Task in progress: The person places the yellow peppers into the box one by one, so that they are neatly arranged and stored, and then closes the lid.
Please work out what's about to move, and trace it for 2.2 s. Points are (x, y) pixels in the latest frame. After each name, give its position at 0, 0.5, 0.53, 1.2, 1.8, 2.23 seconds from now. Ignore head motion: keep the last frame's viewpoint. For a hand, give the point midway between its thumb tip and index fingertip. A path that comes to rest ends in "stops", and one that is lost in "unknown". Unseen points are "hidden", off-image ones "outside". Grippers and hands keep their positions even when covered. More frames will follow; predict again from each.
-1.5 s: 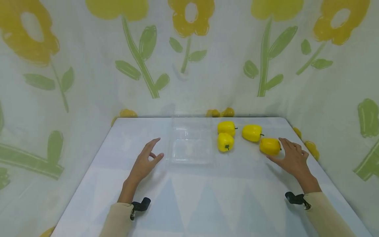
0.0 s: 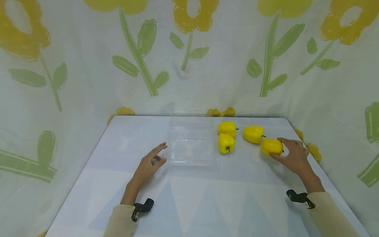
yellow bell pepper: (272, 147) (267, 143) (267, 143) (252, 137) (237, 135) hidden
right hand: (273, 147) (269, 143) (269, 142) (255, 138) (239, 136) unknown

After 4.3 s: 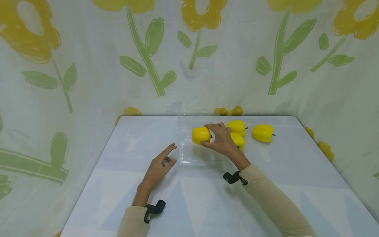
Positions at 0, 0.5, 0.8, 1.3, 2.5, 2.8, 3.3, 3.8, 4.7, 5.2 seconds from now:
yellow bell pepper: (201, 136) (197, 136) (194, 137) (192, 137) (189, 139) stops
right hand: (201, 135) (197, 136) (195, 136) (192, 137) (189, 139) (188, 139) (190, 138) (200, 134) (224, 136) (233, 137)

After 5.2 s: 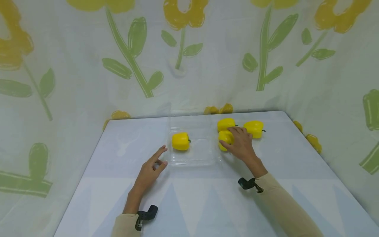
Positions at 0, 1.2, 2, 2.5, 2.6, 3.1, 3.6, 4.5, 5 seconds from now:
yellow bell pepper: (225, 140) (226, 140) (228, 138) (229, 137) (229, 136) (226, 134) (219, 133) (208, 134) (205, 135)
right hand: (223, 136) (226, 138) (229, 137) (231, 135) (231, 134) (228, 132) (221, 132) (210, 133) (206, 134)

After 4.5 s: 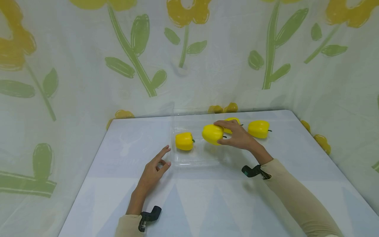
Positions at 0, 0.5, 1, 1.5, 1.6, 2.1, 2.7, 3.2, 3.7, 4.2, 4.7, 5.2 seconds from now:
yellow bell pepper: (213, 134) (209, 135) (207, 138) stops
right hand: (215, 133) (210, 134) (209, 136) (207, 137) (207, 137) (206, 138) (207, 139) (215, 134) (226, 132) (238, 130) (249, 128) (256, 127)

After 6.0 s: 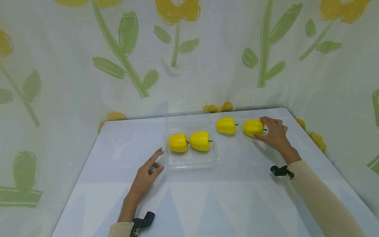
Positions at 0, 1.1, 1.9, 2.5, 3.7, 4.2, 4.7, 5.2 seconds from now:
yellow bell pepper: (253, 128) (254, 129) (253, 133) (250, 135) (235, 137) (228, 138) (220, 140) (211, 143)
right hand: (257, 127) (258, 129) (258, 132) (255, 134) (239, 137) (233, 137) (224, 138) (216, 142)

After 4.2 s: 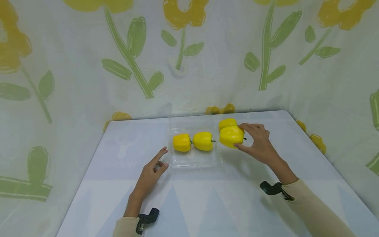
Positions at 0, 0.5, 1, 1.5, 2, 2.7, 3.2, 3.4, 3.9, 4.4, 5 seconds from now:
yellow bell pepper: (232, 136) (224, 138) (216, 141) (206, 143) (198, 145) (190, 148) (186, 150) (184, 150) (181, 151) stops
right hand: (236, 137) (227, 138) (219, 141) (209, 144) (201, 146) (192, 149) (188, 149) (187, 149) (184, 151) stops

